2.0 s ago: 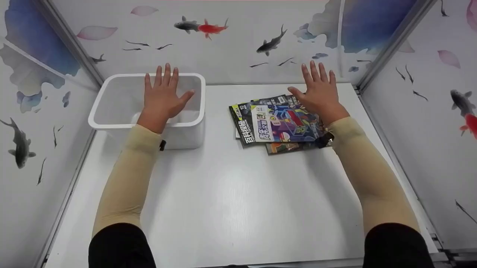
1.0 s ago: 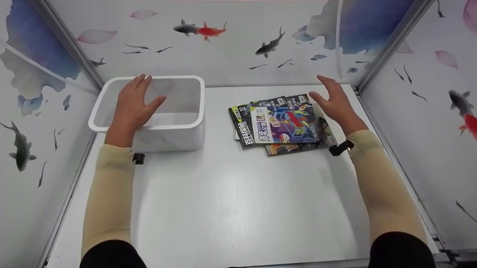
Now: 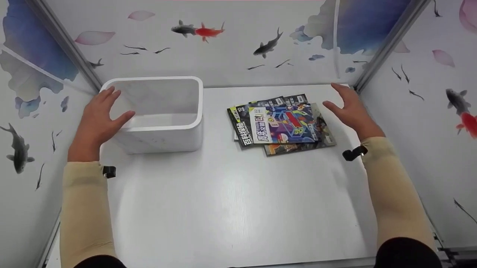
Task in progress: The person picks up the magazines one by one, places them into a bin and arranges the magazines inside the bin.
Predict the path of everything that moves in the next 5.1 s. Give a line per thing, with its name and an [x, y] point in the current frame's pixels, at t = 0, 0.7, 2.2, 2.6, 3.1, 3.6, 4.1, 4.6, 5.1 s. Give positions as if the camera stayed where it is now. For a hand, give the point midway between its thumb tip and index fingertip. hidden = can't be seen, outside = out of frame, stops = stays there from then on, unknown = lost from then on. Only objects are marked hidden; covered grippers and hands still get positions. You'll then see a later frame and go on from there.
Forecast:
left hand: [132, 103] [116, 109] [115, 114] unknown
right hand: [330, 96] [332, 102] [317, 114] [312, 119] [313, 118] [309, 121] stops

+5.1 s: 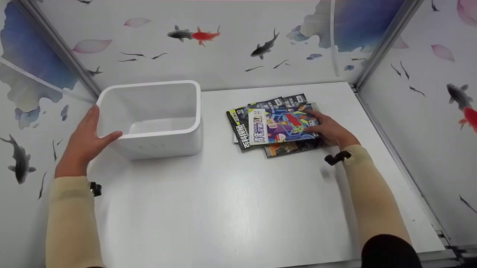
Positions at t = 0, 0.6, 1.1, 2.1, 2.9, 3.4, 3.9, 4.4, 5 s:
colorful purple and blue magazine: [281, 124] [280, 119] [276, 112] [267, 99] [255, 92] [243, 89] [230, 89] [217, 89] [197, 92]
right hand: [307, 120] [307, 117] [304, 110] [298, 98] [286, 91] [275, 87] [262, 86] [251, 85] [231, 88]

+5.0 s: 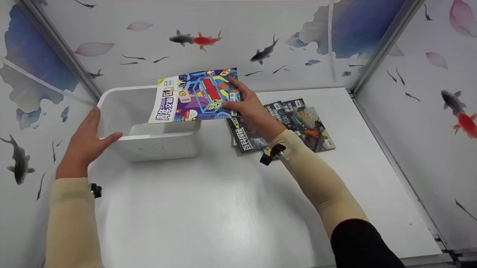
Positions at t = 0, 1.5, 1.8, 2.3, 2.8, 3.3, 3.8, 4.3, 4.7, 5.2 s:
colorful purple and blue magazine: [196, 95] [169, 99] [169, 99] [163, 102] [154, 103] [150, 104] [147, 105] [145, 108] [149, 110] [163, 126]
right hand: [229, 91] [198, 93] [198, 92] [190, 94] [181, 95] [177, 96] [171, 97] [168, 99] [166, 99] [163, 101]

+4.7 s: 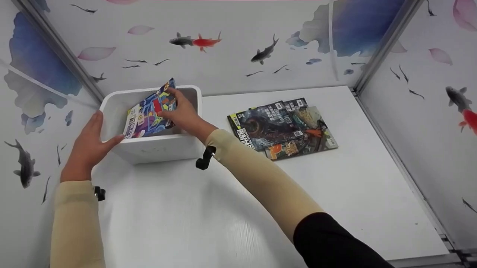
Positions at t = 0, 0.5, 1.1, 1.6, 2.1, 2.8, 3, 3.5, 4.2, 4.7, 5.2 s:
colorful purple and blue magazine: [150, 113] [164, 128] stops
right hand: [167, 102] [164, 104] [195, 101] [251, 113] [284, 119] [297, 122] [297, 122] [296, 124] [290, 124] stops

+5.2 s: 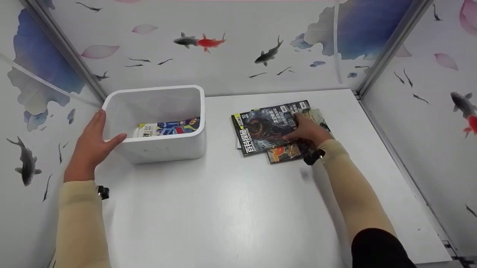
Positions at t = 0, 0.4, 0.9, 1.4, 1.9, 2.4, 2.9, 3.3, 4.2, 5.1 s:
dark magazine with yellow label: [268, 129] [269, 129] [270, 129] [270, 130] [270, 130] [272, 129] [271, 127] [269, 117] [262, 104] [247, 95]
right hand: [292, 126] [291, 126] [293, 123] [295, 126] [296, 126] [300, 125] [298, 127] [299, 120] [298, 108] [290, 97]

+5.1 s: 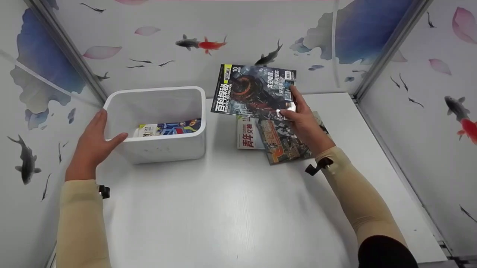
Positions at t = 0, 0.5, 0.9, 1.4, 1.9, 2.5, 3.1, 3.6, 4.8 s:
dark magazine with yellow label: [254, 92] [248, 91] [240, 90] [229, 90] [226, 90] [215, 91] [203, 93] [195, 96] [181, 100]
right hand: [289, 99] [284, 97] [276, 95] [266, 94] [264, 94] [252, 95] [239, 95] [231, 97] [211, 97]

